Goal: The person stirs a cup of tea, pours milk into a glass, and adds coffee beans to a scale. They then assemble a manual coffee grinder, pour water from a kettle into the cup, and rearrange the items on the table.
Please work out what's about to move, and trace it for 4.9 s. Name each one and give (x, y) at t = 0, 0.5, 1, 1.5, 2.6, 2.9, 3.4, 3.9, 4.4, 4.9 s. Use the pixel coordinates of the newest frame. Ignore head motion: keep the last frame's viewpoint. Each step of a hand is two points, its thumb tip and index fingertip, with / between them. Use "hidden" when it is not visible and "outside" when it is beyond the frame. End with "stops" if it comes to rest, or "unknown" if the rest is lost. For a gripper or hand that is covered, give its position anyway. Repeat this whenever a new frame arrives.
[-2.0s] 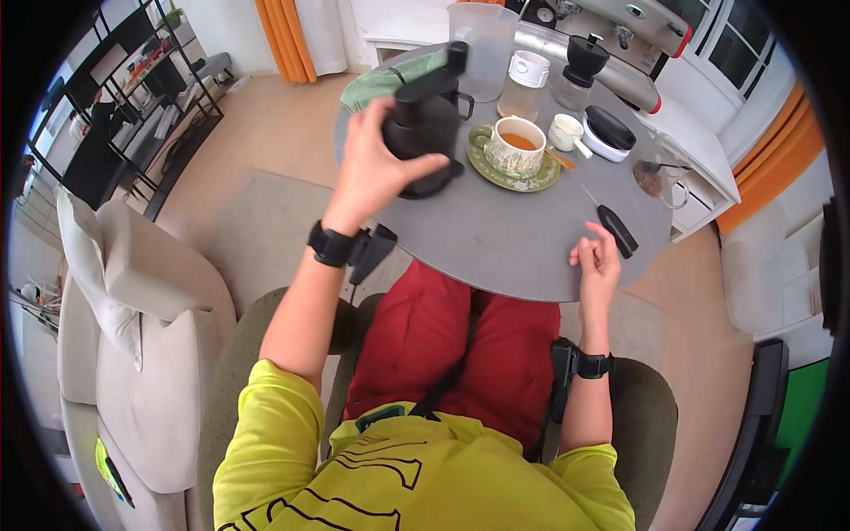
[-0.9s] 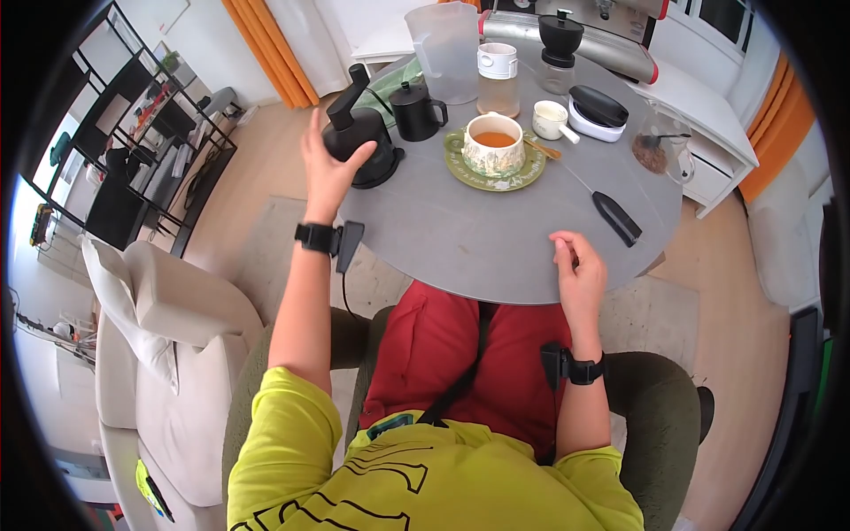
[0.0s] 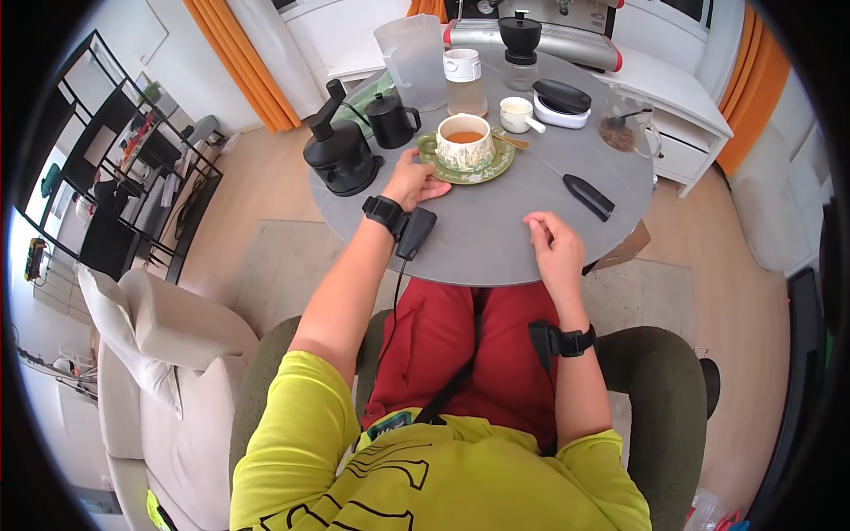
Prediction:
floral teacup with green saucer: (465, 149) (464, 169) (463, 196) stops
gold teaspoon: (506, 138) (506, 138) (506, 138) (506, 138) (485, 156) (475, 165) (467, 159) (470, 168) (484, 162) (471, 154)
left hand: (436, 164)/(421, 151) (429, 192)/(416, 175) (422, 216)/(414, 202) (413, 217)/(412, 195) (382, 204)/(406, 198) (380, 206)/(408, 201) stops
right hand: (534, 223)/(532, 223) (534, 222)/(531, 221) (534, 219)/(532, 219) (537, 215)/(535, 205) (539, 142)/(531, 140) (514, 149)/(510, 146) (499, 140)/(492, 141) (501, 152)/(494, 155) (519, 146)/(515, 149) (502, 146)/(497, 146)

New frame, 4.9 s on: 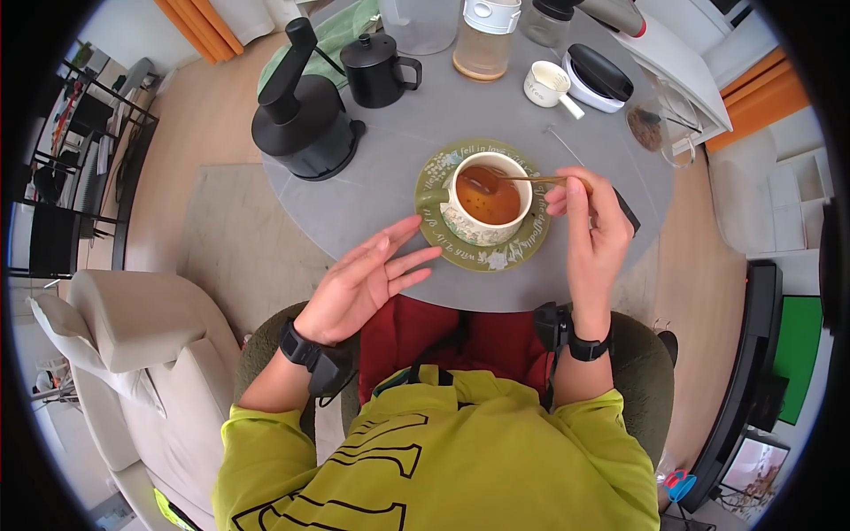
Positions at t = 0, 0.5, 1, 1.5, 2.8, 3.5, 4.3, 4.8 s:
gold teaspoon: (522, 178) (524, 206) (547, 175) (524, 194) (552, 192) (529, 187) (537, 187) (529, 215)
right hand: (570, 180)/(561, 174) (567, 195)/(562, 190) (579, 191)/(577, 181) (560, 195)/(551, 189) (581, 201)/(583, 193) (562, 199)/(556, 187) (561, 200)/(556, 190) (560, 208)/(559, 204)

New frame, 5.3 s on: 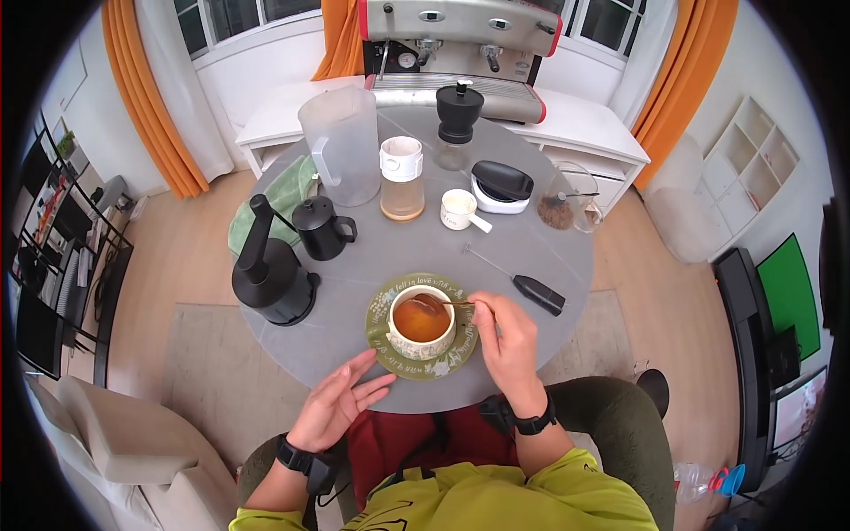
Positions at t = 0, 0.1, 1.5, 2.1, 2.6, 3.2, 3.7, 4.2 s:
gold teaspoon: (450, 303) (456, 311) (442, 304) (436, 306) (431, 315) (431, 318) (451, 320) (446, 301)
right hand: (479, 304)/(475, 298) (486, 305)/(482, 301) (472, 307)/(471, 302) (464, 306)/(462, 302) (458, 309)/(455, 306) (463, 303)/(458, 304) (477, 300)/(475, 300) (475, 293)/(472, 291)

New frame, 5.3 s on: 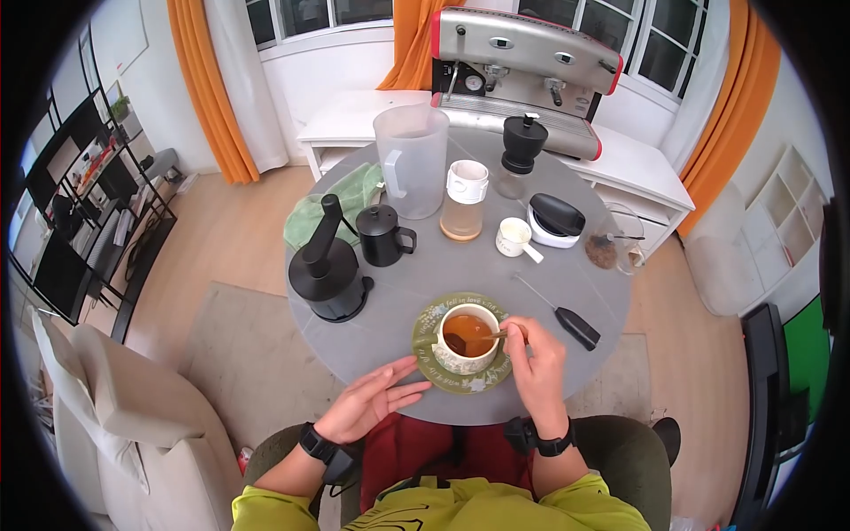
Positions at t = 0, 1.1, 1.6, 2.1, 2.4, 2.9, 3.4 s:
gold teaspoon: (485, 337) (496, 323) (485, 328) (485, 343) (491, 323) (480, 334) (492, 344)
right hand: (514, 328)/(508, 325) (526, 321)/(524, 318) (517, 323)/(509, 323) (517, 331)/(510, 332) (522, 323)/(519, 320) (512, 330)/(505, 329) (523, 331)/(517, 332)

